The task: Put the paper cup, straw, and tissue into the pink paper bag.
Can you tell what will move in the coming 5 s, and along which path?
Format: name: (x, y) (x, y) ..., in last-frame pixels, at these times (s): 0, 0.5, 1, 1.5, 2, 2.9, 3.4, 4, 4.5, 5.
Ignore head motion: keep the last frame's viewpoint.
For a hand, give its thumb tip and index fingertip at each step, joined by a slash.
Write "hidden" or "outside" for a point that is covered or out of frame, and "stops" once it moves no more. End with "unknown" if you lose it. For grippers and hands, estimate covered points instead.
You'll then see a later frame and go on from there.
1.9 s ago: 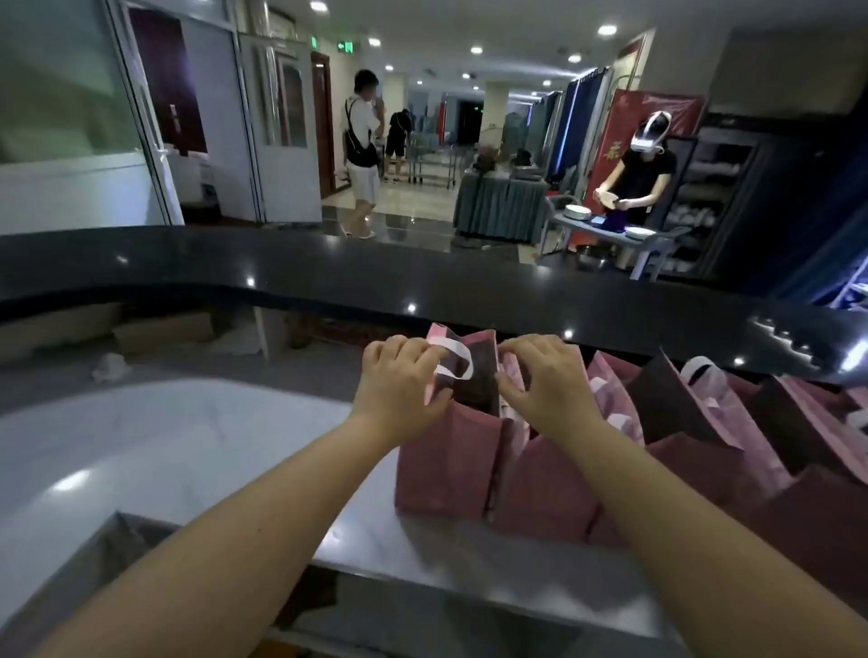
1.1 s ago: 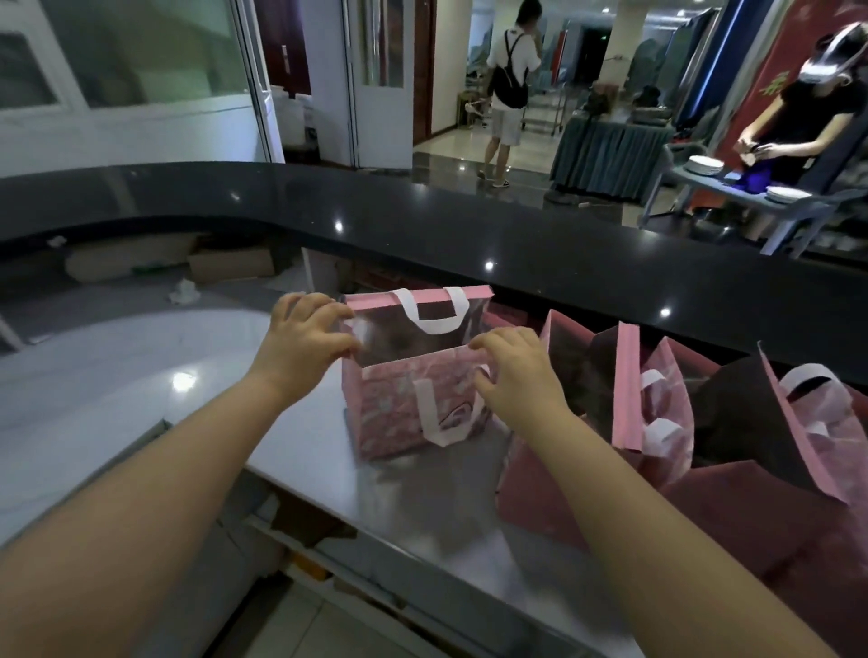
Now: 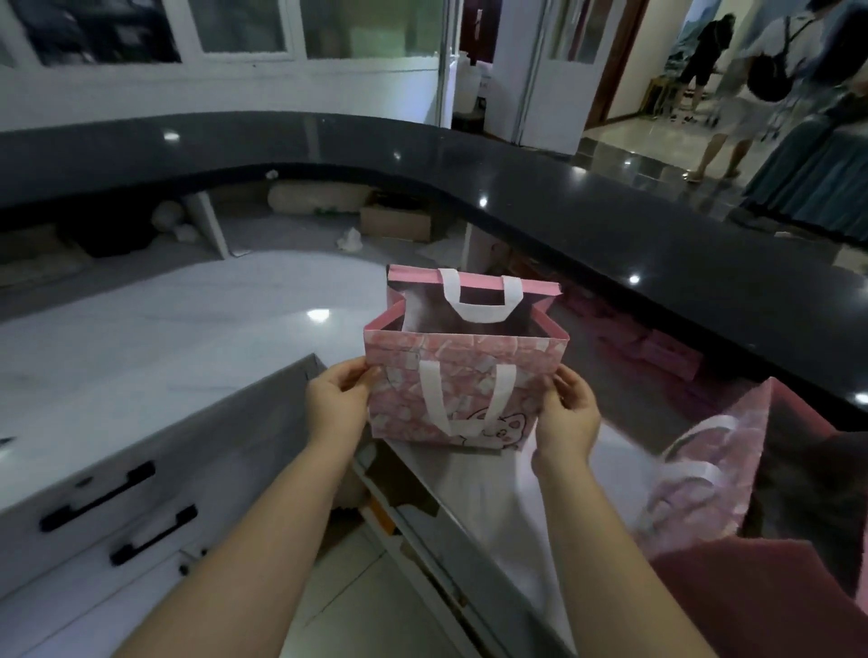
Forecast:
pink paper bag with white handles and cat print: (464, 366) (142, 303) (46, 292) (26, 297) (26, 297) (26, 297) (26, 297) (26, 297) (57, 308) (77, 311)
white paper cup with white lid: hidden hidden hidden outside outside outside outside outside outside (23, 314)
left hand: (373, 369)/(373, 358) (38, 317)/(29, 300) outside outside outside outside outside outside outside outside
right hand: (544, 377)/(550, 365) (217, 282)/(225, 260) (111, 267)/(116, 253) outside outside outside outside outside outside (21, 313)/outside

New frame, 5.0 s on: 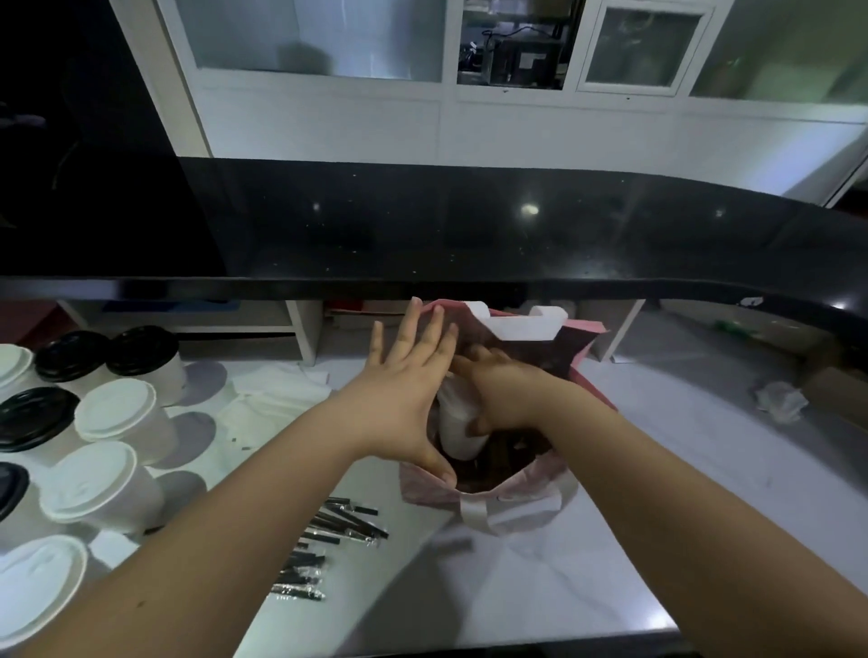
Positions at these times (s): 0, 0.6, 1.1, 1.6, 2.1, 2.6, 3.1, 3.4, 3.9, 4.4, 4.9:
pink paper bag with white handles and cat print: (505, 434) (500, 432) (473, 408) (473, 408) (473, 408) (473, 408) (473, 408) (473, 408) (493, 432) (488, 435) (495, 426)
white paper cup with white lid: (460, 418) (444, 431) hidden hidden hidden hidden hidden hidden hidden (464, 406) (464, 406)
white paper cup with white lid: (12, 372) (12, 372) (12, 372) (12, 372) outside outside (304, 276) (498, 298) (536, 361) (522, 405) (521, 419)
left hand: (454, 477)/(453, 323) (463, 462)/(441, 319) (364, 318)/(355, 266) outside outside outside (242, 264)/(254, 211) (442, 303)/(443, 273) (481, 410)/(483, 299) (479, 447)/(489, 312) (481, 439)/(483, 306)
right hand: (469, 430)/(438, 351) (443, 456)/(424, 402) (385, 338)/(362, 304) outside outside outside (282, 282)/(253, 207) (486, 303)/(466, 218) (525, 375)/(526, 299) (515, 397)/(498, 363) (515, 421)/(509, 375)

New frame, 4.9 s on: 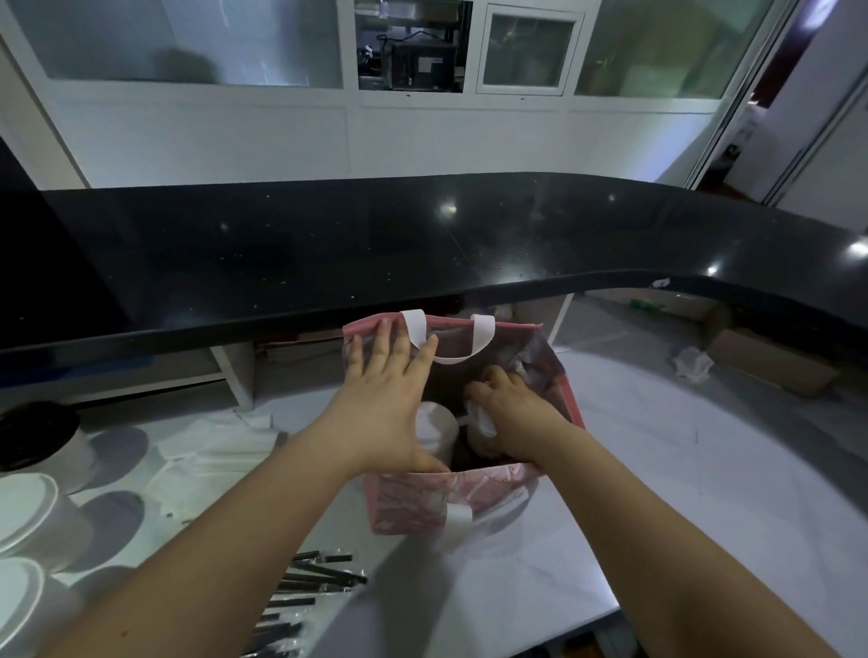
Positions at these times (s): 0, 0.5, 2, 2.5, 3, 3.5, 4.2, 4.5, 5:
pink paper bag with white handles and cat print: (458, 441) (458, 442) (457, 422) (457, 422) (457, 422) (457, 422) (452, 438) (446, 444) (452, 428)
black straw in clear wrapper: hidden hidden hidden (261, 570) (264, 537) (183, 374) (437, 376) hidden hidden
left hand: (451, 464)/(432, 328) (454, 466)/(434, 331) (170, 538)/(169, 500) (189, 655)/(197, 598) (181, 640)/(185, 582) (192, 455)/(190, 413) (417, 409)/(393, 312) (400, 398)/(382, 317) (207, 428)/(206, 384)
right hand: (478, 435)/(465, 388) (473, 454)/(457, 405) (222, 539)/(196, 523) (266, 573)/(267, 569) (286, 541)/(283, 545) (244, 405)/(225, 406) (472, 380)/(457, 377) (448, 375)/(438, 353) (239, 408)/(232, 387)

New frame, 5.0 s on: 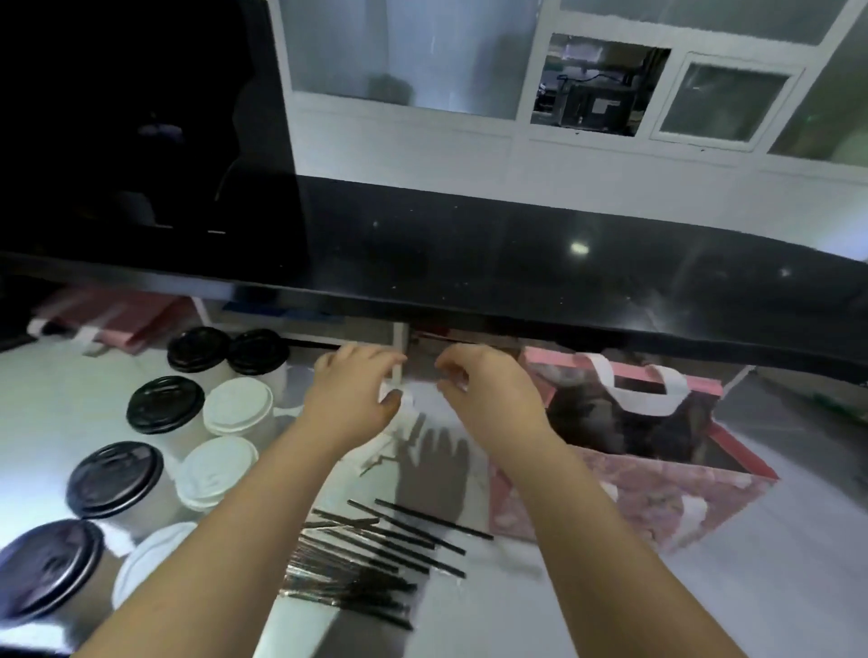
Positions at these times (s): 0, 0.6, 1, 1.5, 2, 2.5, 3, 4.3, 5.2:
pink paper bag with white handles and cat print: (631, 461) (631, 461) (631, 461) (631, 461) (631, 461) (589, 477) (585, 474) (604, 458) (601, 473)
white tissue: (387, 437) (387, 437) (338, 373) (353, 298) (614, 294) (633, 386) (603, 399) hidden hidden
left hand: (401, 387)/(406, 350) (332, 444)/(341, 408) (331, 437)/(341, 403) (338, 346)/(345, 313) (523, 343)/(537, 318) (577, 430)/(576, 338) (577, 439)/(579, 339) (561, 446)/(555, 437) (538, 419)/(548, 412)
right hand: (442, 377)/(437, 359) (368, 431)/(373, 407) (374, 421)/(375, 415) (415, 329)/(414, 324) (643, 316)/(646, 310) (643, 416)/(636, 412) (615, 416)/(609, 408) (712, 450)/(691, 436) (693, 435)/(694, 432)

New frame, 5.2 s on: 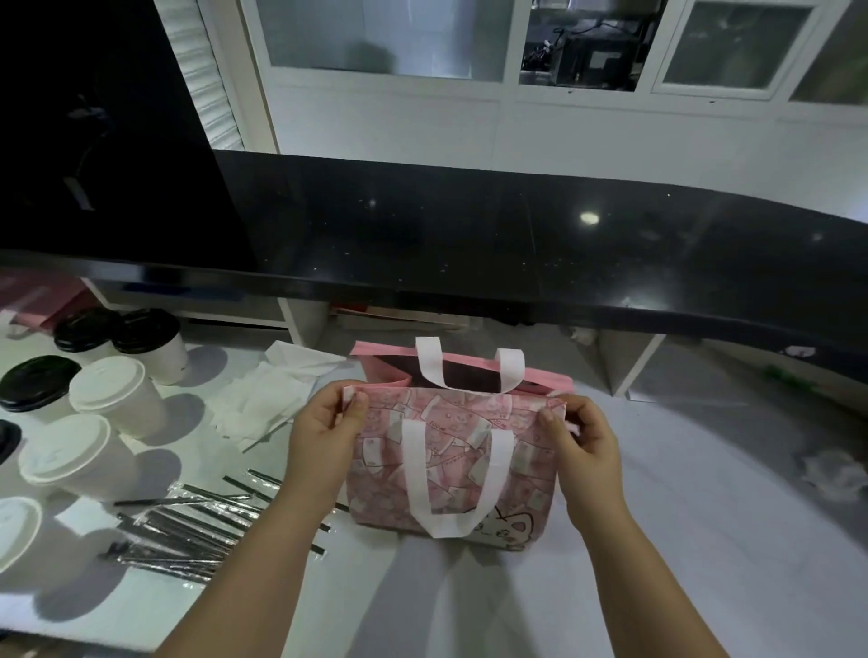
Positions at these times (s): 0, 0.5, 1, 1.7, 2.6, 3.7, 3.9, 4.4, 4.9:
left hand: (364, 393)/(375, 386) (371, 375)/(379, 360) (374, 387)/(344, 382) (366, 386)/(373, 385) (384, 379)/(384, 363) (391, 378)/(394, 375) (368, 386)/(371, 368) (367, 376)/(364, 374) (378, 476)/(385, 458)
right hand: (544, 409)/(543, 406) (548, 392)/(543, 380) (547, 390)/(571, 382) (555, 415)/(548, 401) (555, 388)/(541, 379) (542, 394)/(524, 394) (557, 396)/(540, 381) (557, 389)/(559, 387) (531, 491)/(538, 458)

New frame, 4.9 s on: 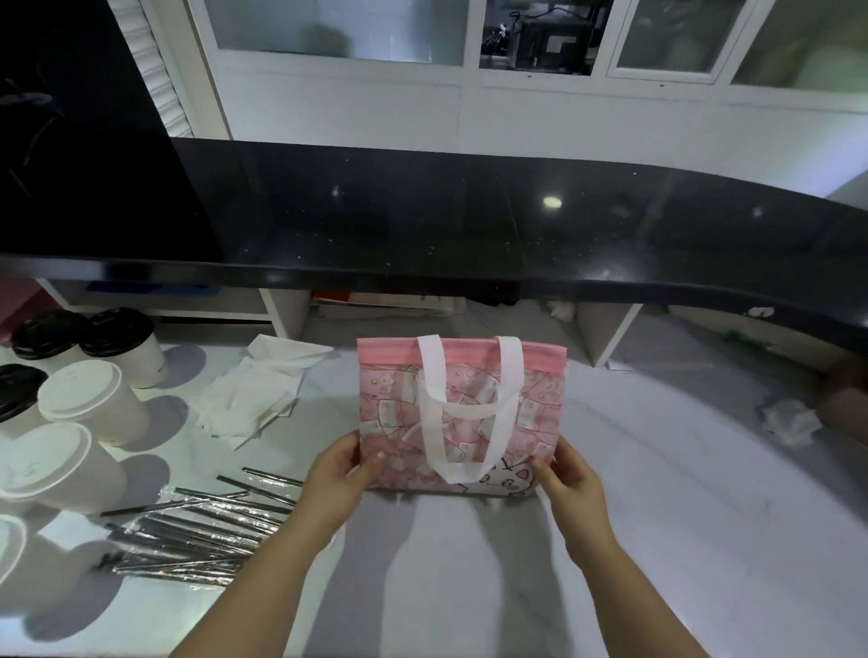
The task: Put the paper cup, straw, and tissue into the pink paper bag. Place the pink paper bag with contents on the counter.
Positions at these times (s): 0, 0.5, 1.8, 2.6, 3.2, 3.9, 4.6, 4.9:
right hand: (531, 459)/(535, 428) (535, 474)/(536, 456) unknown

